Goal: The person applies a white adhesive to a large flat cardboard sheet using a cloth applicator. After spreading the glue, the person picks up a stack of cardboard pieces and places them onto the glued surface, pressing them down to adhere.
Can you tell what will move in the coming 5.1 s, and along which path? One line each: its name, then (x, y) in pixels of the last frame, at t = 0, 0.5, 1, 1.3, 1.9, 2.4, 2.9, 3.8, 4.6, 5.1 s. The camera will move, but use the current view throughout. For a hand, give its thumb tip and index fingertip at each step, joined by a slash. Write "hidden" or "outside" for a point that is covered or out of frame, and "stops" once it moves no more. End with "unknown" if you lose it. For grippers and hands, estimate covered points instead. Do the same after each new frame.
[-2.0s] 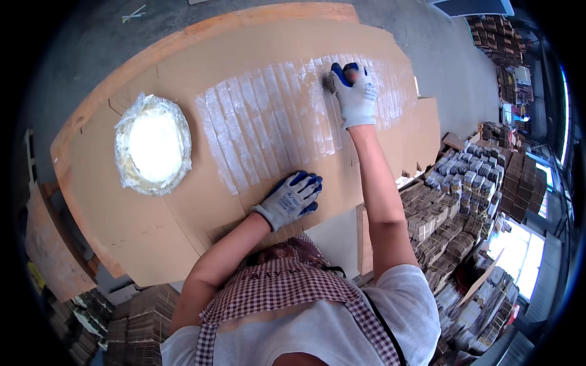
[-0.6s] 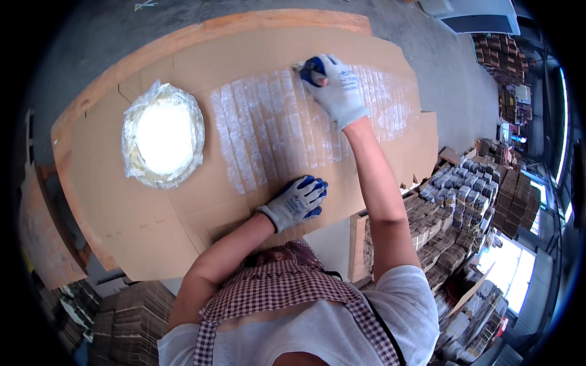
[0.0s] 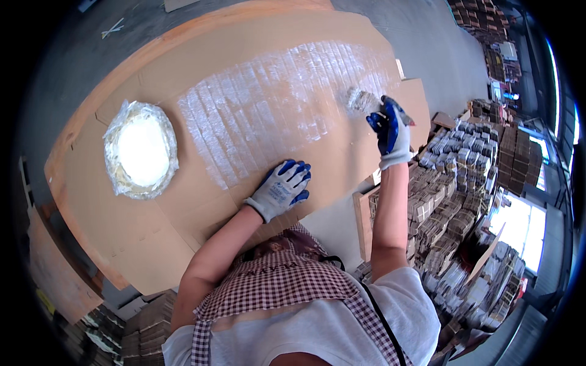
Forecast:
glue brush: (377, 106) (338, 130) (341, 131) (354, 121) (336, 107) (324, 99) (324, 125) (348, 130) (360, 128) (374, 109)
left hand: (306, 193)/(307, 176) (318, 190)/(322, 167) (318, 190)/(321, 168) (319, 191)/(323, 168) (319, 190)/(322, 168) (318, 190)/(320, 168) (319, 190)/(322, 167) (316, 191)/(322, 167) (338, 191)/(343, 166) (338, 177)/(344, 151)
right hand: (385, 105)/(383, 99) (336, 139)/(342, 126) (332, 139)/(344, 124) (348, 130)/(359, 119) (334, 115)/(340, 102) (328, 118)/(322, 102) (331, 143)/(328, 130) (355, 144)/(350, 134) (361, 143)/(361, 129) (377, 119)/(374, 107)

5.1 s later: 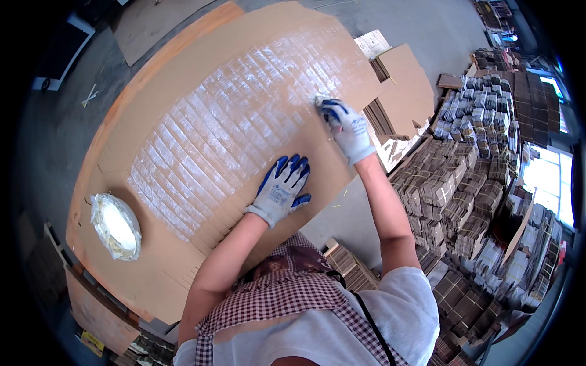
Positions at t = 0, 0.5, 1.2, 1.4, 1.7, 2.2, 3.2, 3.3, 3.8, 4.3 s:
glue brush: (324, 108) (338, 91) (313, 75) (300, 75) (275, 96) (281, 61) (244, 86) (258, 64) (227, 72) (259, 97)
right hand: (332, 119)/(323, 107) (340, 104)/(332, 90) (314, 86)/(309, 74) (302, 84)/(296, 73) (285, 100)/(276, 88) (288, 65)/(275, 55) (259, 89)/(246, 80) (268, 71)/(256, 61) (224, 82)/(230, 65) (253, 109)/(257, 92)

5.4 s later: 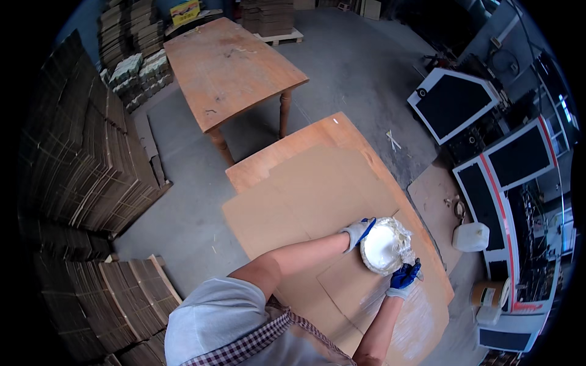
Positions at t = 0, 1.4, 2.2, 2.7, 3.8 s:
glue brush: (408, 263) (197, 97) (154, 53) (153, 46) (162, 54)
plastic-lined bowl of white glue: (385, 246) (165, 112) (137, 65) (140, 57) (151, 64)
left hand: (372, 216)/(372, 218) (144, 113)/(160, 117) (124, 74)/(133, 76) (131, 68)/(138, 66) (144, 75)/(147, 80)
right hand: (416, 261)/(413, 252) (200, 92)/(199, 91) (155, 49)/(155, 51) (153, 47)/(153, 45) (161, 53)/(163, 54)

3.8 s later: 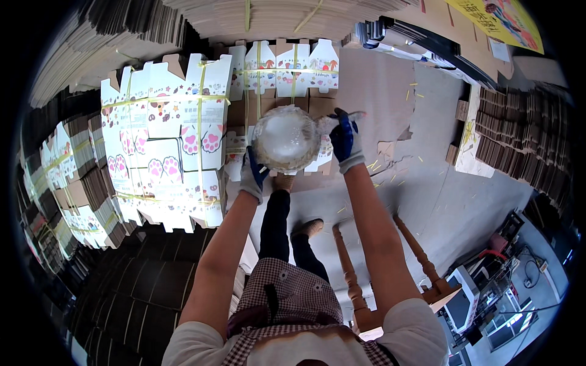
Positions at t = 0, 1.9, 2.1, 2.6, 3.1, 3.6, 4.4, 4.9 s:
stack of die-cut brown cardboard sheets: (569, 160) (569, 160) (569, 160) (565, 164) (552, 151) (556, 155) stops
left hand: (247, 147)/(253, 143) (545, 164)/(551, 153) (564, 181)/(571, 180) unknown
right hand: (336, 120)/(335, 110) (508, 235)/(506, 230) (539, 233)/(535, 229) (547, 211)/(541, 212) (547, 207)/(539, 203) (554, 204)/(545, 199) (554, 202)/(545, 199) (555, 197)/(544, 196)

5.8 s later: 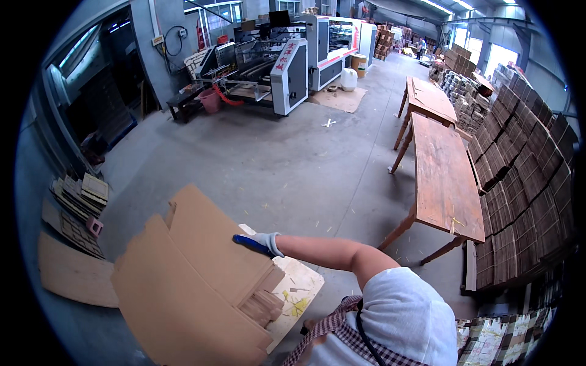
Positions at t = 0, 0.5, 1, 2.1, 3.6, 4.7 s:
stack of die-cut brown cardboard sheets: (190, 285) (203, 284) (237, 278) (439, 191) (483, 163) (477, 181)
left hand: (173, 362)/(180, 363) outside outside (402, 159)/(397, 163) (434, 123)/(438, 131) (442, 127)/(446, 132)
right hand: (233, 240)/(236, 250) (249, 245)/(255, 256) (315, 234)/(311, 247) (457, 251)/(451, 255) (489, 246)/(491, 245) (483, 266)/(485, 248)

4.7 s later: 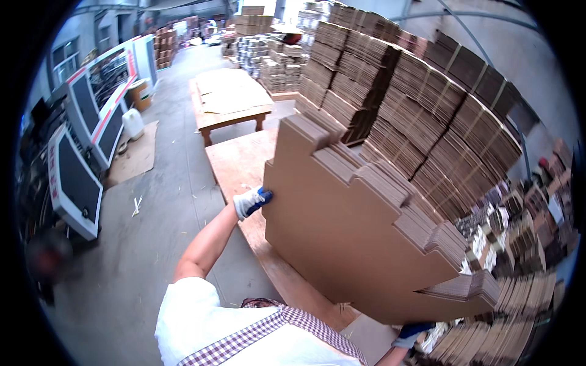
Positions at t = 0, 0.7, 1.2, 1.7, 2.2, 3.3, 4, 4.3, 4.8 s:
stack of die-cut brown cardboard sheets: (362, 233) (351, 231) (356, 234) (347, 238) (352, 239) (349, 243) (344, 265) (327, 279) (322, 282)
left hand: (254, 188)/(264, 183) (252, 188)/(270, 186) (263, 193)/(276, 192) (259, 194)/(272, 188) (261, 211)/(274, 201) (268, 215)/(274, 206) (317, 209)/(306, 219) (304, 232)/(288, 240) (293, 225)/(280, 232)
right hand: (427, 321)/(419, 301) (435, 311)/(427, 293) (434, 293)/(424, 278) (429, 281)/(418, 268) (426, 281)/(417, 269) (423, 273)/(413, 263) (412, 284)/(403, 274) (399, 301)/(390, 292) (383, 329)/(370, 323)

